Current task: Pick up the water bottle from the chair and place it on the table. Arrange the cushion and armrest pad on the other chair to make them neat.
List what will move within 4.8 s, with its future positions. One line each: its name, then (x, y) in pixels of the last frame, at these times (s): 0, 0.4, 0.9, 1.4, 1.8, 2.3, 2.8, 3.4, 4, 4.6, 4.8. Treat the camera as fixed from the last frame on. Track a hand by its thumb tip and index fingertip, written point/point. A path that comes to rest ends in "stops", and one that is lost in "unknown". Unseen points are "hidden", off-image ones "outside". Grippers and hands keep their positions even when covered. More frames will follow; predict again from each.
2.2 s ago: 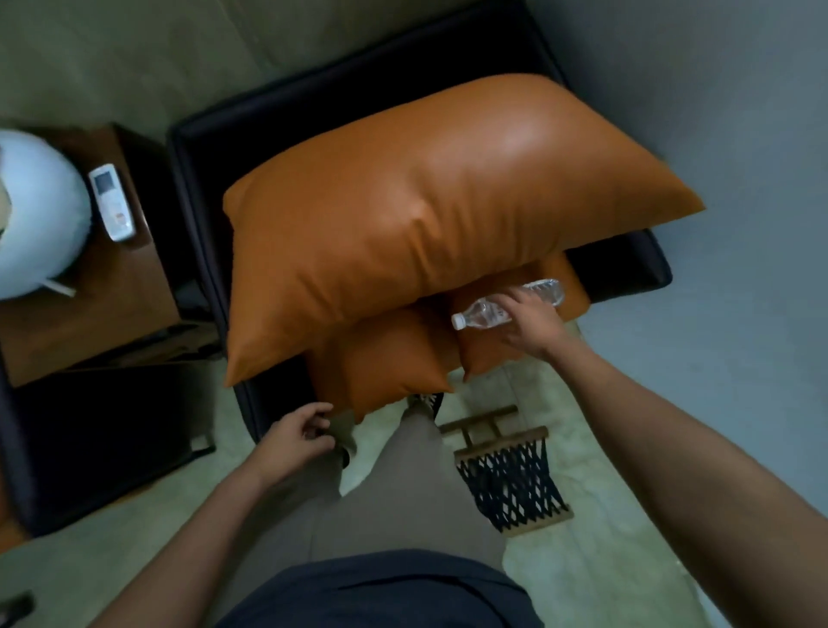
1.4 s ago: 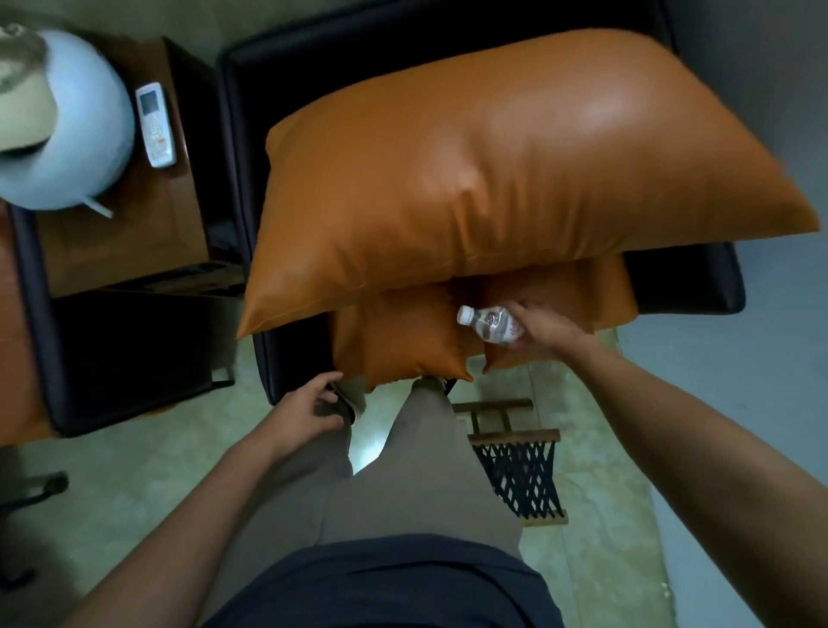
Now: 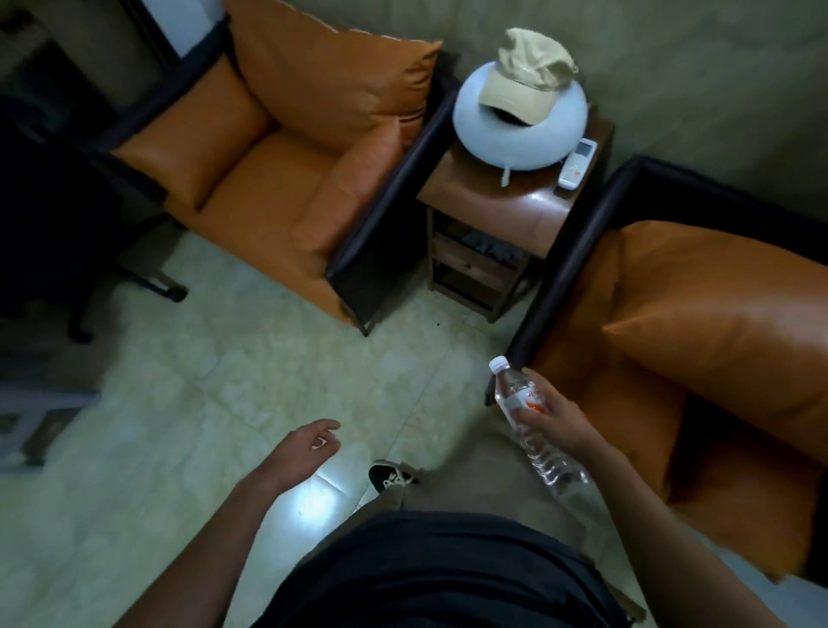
clear plastic water bottle: (538, 430) (489, 350) (456, 173) (470, 127) (466, 140) (462, 159) (462, 138) stops
left hand: (337, 445)/(342, 430) (324, 389)/(330, 376) (424, 205)/(427, 172) (462, 163)/(466, 132) (460, 168)/(464, 143) (438, 182)/(448, 168) (441, 163)/(446, 151) (440, 173)/(443, 155) (424, 211)/(432, 204) (513, 334)/(531, 321) (555, 394)/(575, 380)
right hand: (511, 409)/(524, 368) (469, 336)/(489, 297) (447, 187)/(474, 142) (462, 140)/(503, 119) (460, 157)/(489, 147) (457, 189)/(476, 182) (454, 165)/(469, 160) (451, 188)/(471, 170) (467, 248)/(477, 248) (548, 417)/(552, 409) (604, 469)/(604, 460)

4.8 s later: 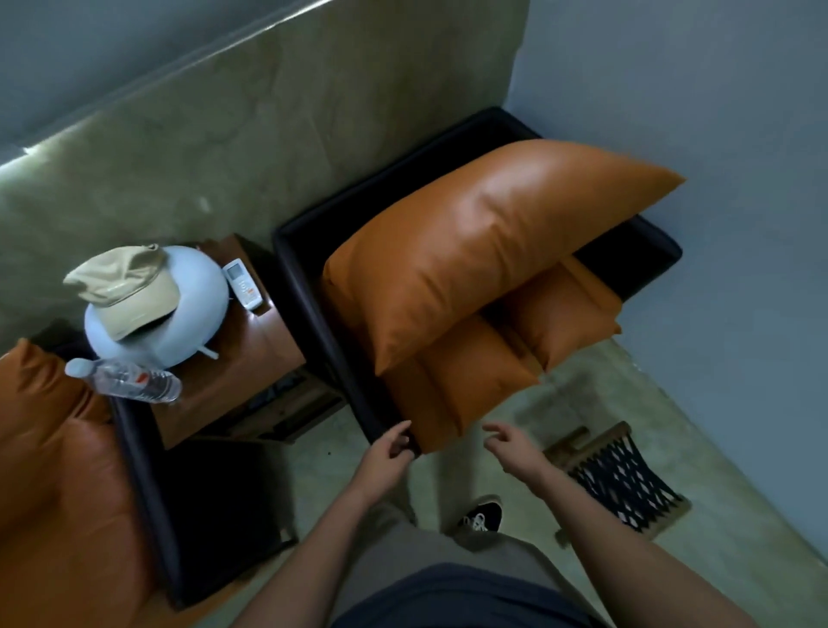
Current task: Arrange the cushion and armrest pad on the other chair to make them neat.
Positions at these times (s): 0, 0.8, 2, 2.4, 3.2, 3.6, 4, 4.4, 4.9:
large orange leather cushion: (479, 240) (479, 240) (451, 243) (431, 234) (466, 233) (463, 223) (453, 211) (440, 210) (428, 197)
left hand: (411, 452)/(410, 422) (435, 375)/(432, 350) (449, 196)/(421, 193) (449, 200)/(425, 188) (469, 239)/(442, 215) (466, 237)/(441, 215) (458, 243)/(428, 215) (439, 243)/(414, 220) (407, 186)/(378, 167)
right hand: (490, 441)/(487, 431) (496, 354)/(490, 346) (484, 183)/(468, 163) (478, 190)/(459, 172) (513, 253)/(509, 220) (500, 230)/(500, 194) (488, 230)/(483, 199) (467, 213)/(462, 183) (430, 155)/(422, 136)

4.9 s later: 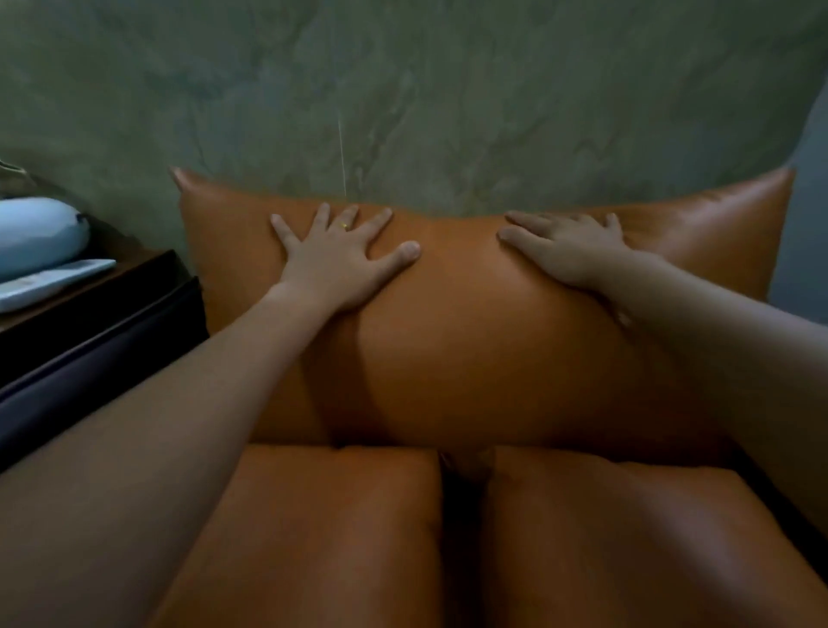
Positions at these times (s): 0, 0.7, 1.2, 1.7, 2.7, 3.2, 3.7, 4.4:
large orange leather cushion: (479, 330) (484, 333) (490, 346) (494, 339) (488, 348) (467, 414) stops
small orange leather armrest pad: (317, 537) (317, 537) (317, 537) (317, 537) (317, 537) outside outside outside
left hand: (414, 242)/(386, 207) (399, 281)/(366, 242) (394, 309)/(361, 271) (409, 282)/(369, 265) (347, 333)/(343, 284) outside outside unknown
right hand: (503, 227)/(510, 213) (516, 277)/(519, 243) (519, 302)/(530, 272) (518, 296)/(530, 269) (531, 357)/(554, 300) outside/(437, 584) outside outside

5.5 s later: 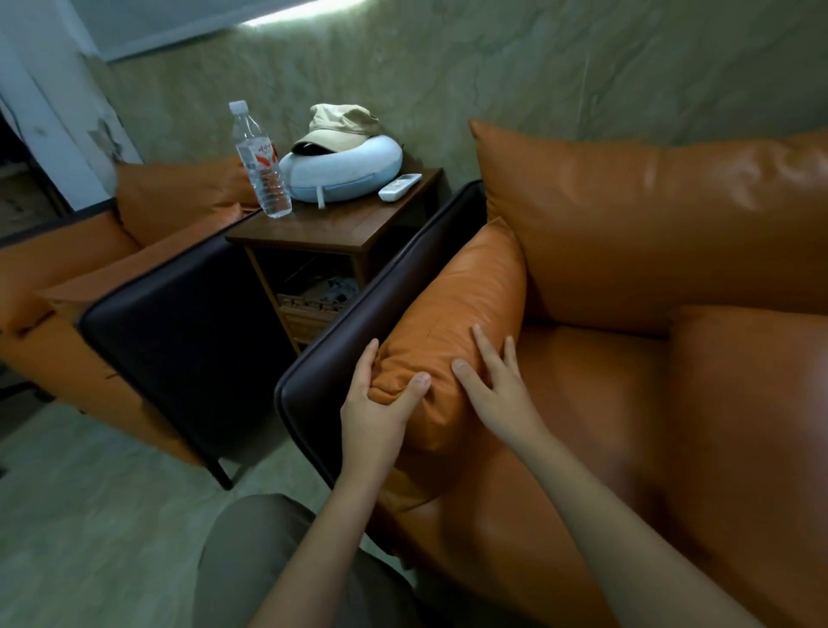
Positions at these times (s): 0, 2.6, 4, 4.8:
small orange leather armrest pad: (450, 337) (395, 321) stops
small orange leather armrest pad: (753, 447) outside outside outside
left hand: (431, 374)/(378, 334) outside outside (722, 214)/(695, 167)
right hand: (452, 361)/(471, 324) outside outside outside

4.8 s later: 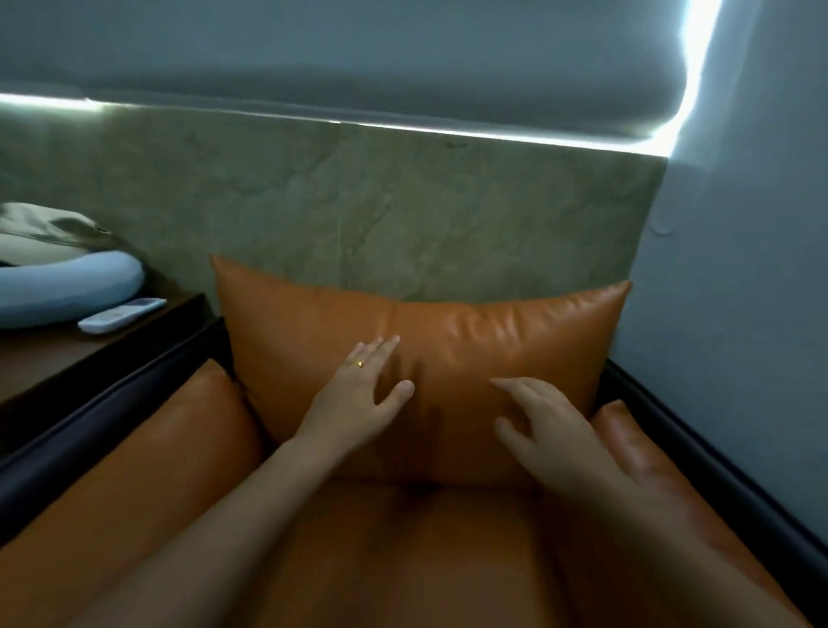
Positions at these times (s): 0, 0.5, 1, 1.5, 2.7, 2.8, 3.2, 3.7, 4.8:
left hand: (410, 383)/(395, 333) (394, 316)/(396, 296) (355, 302)/(351, 291) (255, 296)/(225, 290) (336, 358)/(316, 324) (370, 377)/(360, 339) (370, 375)/(355, 336) (370, 383)/(351, 340) (390, 437)/(331, 400)
right hand: (496, 414)/(491, 370) (414, 319)/(412, 301) (510, 316)/(511, 297) (558, 331)/(593, 324) (478, 366)/(503, 336) (431, 378)/(444, 341) (447, 389)/(466, 348) (450, 389)/(472, 350) (396, 439)/(431, 394)

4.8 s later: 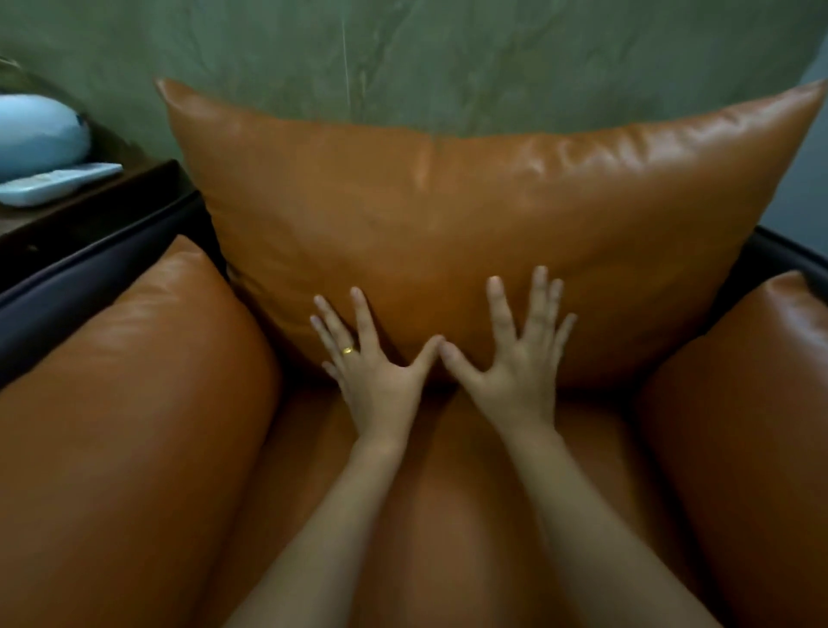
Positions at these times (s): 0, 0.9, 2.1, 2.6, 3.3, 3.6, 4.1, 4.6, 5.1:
large orange leather cushion: (472, 246) (340, 264) stops
small orange leather armrest pad: (136, 440) (136, 440) (136, 440) (139, 452) (178, 458) (156, 449) (110, 461) (157, 433) (143, 453)
left hand: (441, 337)/(354, 288) (375, 401)/(362, 342) outside outside outside outside outside outside outside
right hand: (448, 340)/(500, 277) (473, 402)/(490, 347) (98, 601)/(111, 497) (5, 429)/(14, 374) (155, 294)/(194, 265) (117, 450)/(166, 386) outside outside/(109, 514) outside/(133, 537)

